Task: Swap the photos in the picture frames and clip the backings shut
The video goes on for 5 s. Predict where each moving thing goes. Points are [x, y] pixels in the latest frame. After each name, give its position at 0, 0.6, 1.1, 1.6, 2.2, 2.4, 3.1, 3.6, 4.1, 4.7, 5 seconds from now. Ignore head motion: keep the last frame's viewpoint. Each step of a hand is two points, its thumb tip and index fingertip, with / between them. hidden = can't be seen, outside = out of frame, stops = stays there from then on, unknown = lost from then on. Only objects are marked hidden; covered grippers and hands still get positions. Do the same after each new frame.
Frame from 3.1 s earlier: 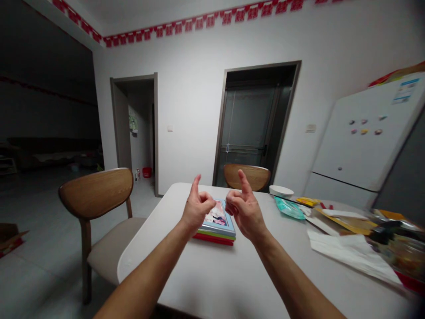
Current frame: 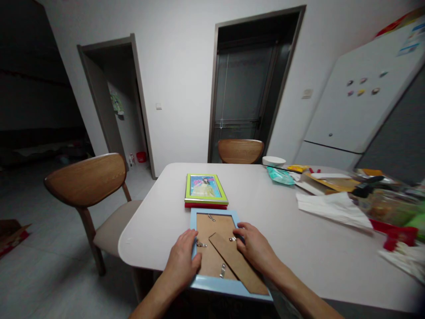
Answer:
light blue picture frame: [222, 251] [219, 249] [218, 249] [217, 246] [221, 247] [224, 267] [227, 245] [221, 239] [233, 247] stops
brown backing board with stand: [221, 249] [218, 247] [216, 248] [211, 245] [215, 244] [202, 231] [167, 242] [155, 244] stops
pink couple photo with beige back: hidden hidden hidden hidden hidden hidden [226, 243] [213, 233] [196, 242] [200, 242] [195, 234]
left hand: [196, 252]/[198, 231] [194, 253]/[194, 229] [193, 255]/[193, 230] [194, 254]/[192, 230] [198, 248]/[193, 230] [193, 232]/[193, 231] [151, 239]/[148, 230] [235, 260]/[240, 234] [178, 255]/[179, 243] [192, 280]/[203, 249] [190, 263]/[202, 240]
right hand: [238, 238]/[232, 234] [199, 240]/[198, 243] [208, 219]/[206, 217] [228, 274]/[216, 267] [226, 247]/[216, 234] [213, 239]/[204, 226] [244, 233]/[243, 219] [234, 222]/[234, 206] [250, 233]/[248, 223] [234, 236]/[229, 227] [216, 233]/[211, 222]

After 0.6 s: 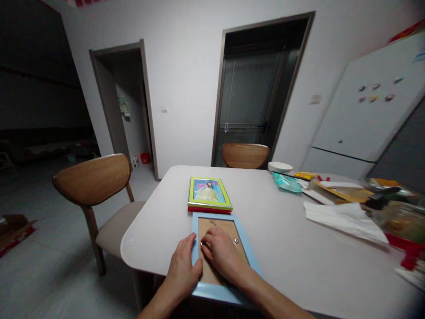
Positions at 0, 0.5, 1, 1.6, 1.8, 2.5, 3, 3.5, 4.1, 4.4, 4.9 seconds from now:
light blue picture frame: [222, 255] [222, 256] [221, 252] [225, 254] [228, 275] [230, 251] [225, 245] [237, 254] stops
brown backing board with stand: [222, 253] [220, 254] [215, 252] [219, 250] [206, 237] [170, 245] [159, 247] stops
pink couple photo with beige back: hidden hidden hidden hidden hidden [230, 250] [218, 239] [199, 247] [203, 247] [199, 239] [212, 229]
left hand: [197, 258]/[197, 234] [196, 260]/[196, 234] [197, 259]/[196, 234] [201, 254]/[197, 234] [196, 236]/[197, 235] [154, 241]/[151, 232] [240, 269]/[246, 241] [181, 260]/[182, 247] [194, 286]/[206, 254] [193, 269]/[205, 246] [207, 255]/[204, 234]
right hand: [203, 245]/[201, 248] [212, 223]/[210, 222] [232, 283]/[220, 274] [230, 254]/[220, 239] [217, 245]/[208, 231] [249, 240]/[247, 225] [239, 229]/[240, 211] [255, 240]/[253, 230] [238, 243]/[233, 233] [220, 238]/[214, 227] [231, 227]/[225, 221]

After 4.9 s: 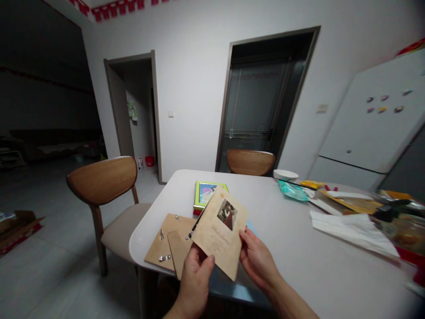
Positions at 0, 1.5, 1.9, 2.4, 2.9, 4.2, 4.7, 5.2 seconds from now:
light blue picture frame: [239, 284] [238, 258] [241, 259] [241, 259] [241, 259] [226, 252] stops
brown backing board with stand: [171, 244] [171, 244] [175, 244] [191, 243] [238, 255] [226, 250] stops
pink couple photo with beige back: [220, 230] [236, 255] [241, 255] [241, 255] hidden hidden hidden hidden
left hand: [215, 255]/[212, 235] [238, 315]/[238, 277] [162, 274]/[165, 247] [186, 270]/[187, 249] [240, 286]/[238, 275] [227, 305]/[222, 274] [228, 307]/[222, 277] [225, 304]/[219, 284]
right hand: [238, 230]/[231, 224] [242, 242]/[245, 245] [188, 262]/[189, 251] [212, 270]/[201, 248] [266, 283]/[253, 266] [235, 271]/[226, 265] [235, 288]/[223, 278] [210, 252]/[207, 253]

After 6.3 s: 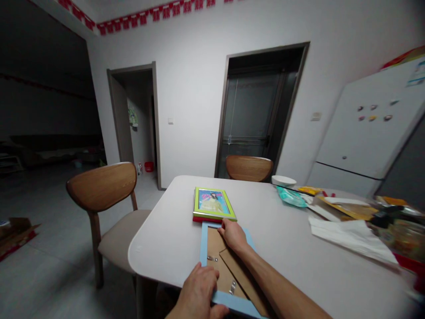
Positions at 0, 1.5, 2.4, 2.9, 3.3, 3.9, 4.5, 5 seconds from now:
light blue picture frame: [230, 266] [264, 245] [283, 254] [292, 257] stops
lime green picture frame: [213, 203] [213, 203] [214, 203] [219, 202] [233, 231] [223, 261] stops
left hand: [221, 318]/[221, 280] [270, 284]/[243, 232] [219, 230]/[214, 211] [212, 229]/[209, 213] [226, 223]/[215, 204] [198, 260]/[193, 235] [199, 267]/[194, 239] [199, 266]/[195, 241]
right hand: [220, 228]/[222, 228] [268, 237]/[263, 228] [262, 221]/[261, 217] [236, 206]/[234, 207] [241, 257]/[237, 227] [203, 313]/[190, 275] [238, 251]/[233, 251] [203, 256]/[203, 259]

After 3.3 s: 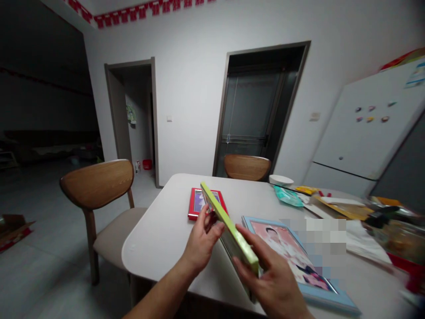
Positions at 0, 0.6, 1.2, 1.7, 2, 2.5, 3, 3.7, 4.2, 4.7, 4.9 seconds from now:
lime green picture frame: [229, 230] [219, 261] [220, 261] [217, 262] [218, 261] [219, 264] [220, 263] [219, 264] [219, 262] [226, 287] [226, 287]
brown backing board with stand: hidden [219, 258] [218, 259] [216, 259] [216, 259] [215, 261] [217, 261] [218, 263] [215, 259] [200, 244] [172, 244]
left hand: [222, 223]/[211, 203] [194, 259]/[189, 233] [194, 266]/[190, 237] [194, 265]/[191, 239] [193, 265]/[190, 240] [193, 266]/[190, 240] [193, 265]/[190, 241] [194, 268]/[192, 242] [195, 265]/[192, 241] [185, 235]/[185, 240] [162, 236]/[162, 241]
right hand: [237, 257]/[233, 227] [197, 313]/[185, 275] [234, 251]/[229, 250] [199, 255]/[198, 258] [199, 247]/[199, 251] [225, 291]/[215, 288] [215, 243]/[211, 240] [210, 232]/[206, 231] [223, 272]/[217, 259] [218, 244]/[214, 233] [237, 249]/[236, 237]

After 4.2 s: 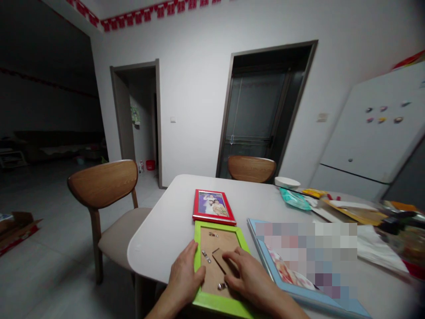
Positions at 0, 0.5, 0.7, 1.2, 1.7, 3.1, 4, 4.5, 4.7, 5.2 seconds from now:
lime green picture frame: [226, 265] [234, 291] [234, 291] [230, 265] [235, 255] [230, 270] [230, 270] [230, 270] [231, 267] [233, 266]
brown backing board with stand: [222, 262] [208, 247] [179, 246] [178, 253] [171, 250] stops
yellow dress photo with beige back: hidden hidden [229, 264] [229, 264] [224, 242] [200, 233] [234, 261] [231, 264] [230, 265] [232, 260]
left hand: [201, 267]/[197, 243] [191, 236]/[191, 242] [168, 237]/[167, 242] [166, 249]/[166, 233] [232, 274]/[241, 245] [197, 260]/[203, 236] [213, 293]/[211, 261] [217, 304]/[216, 268] [193, 302]/[197, 261] [154, 280]/[162, 253]
right hand: [230, 275]/[224, 262] [225, 247]/[220, 235] [244, 252]/[243, 240] [251, 251]/[248, 232] [248, 234]/[247, 217] [207, 230]/[200, 222] [245, 246]/[234, 234] [241, 247]/[241, 247] [238, 246]/[238, 245] [175, 276]/[175, 258]

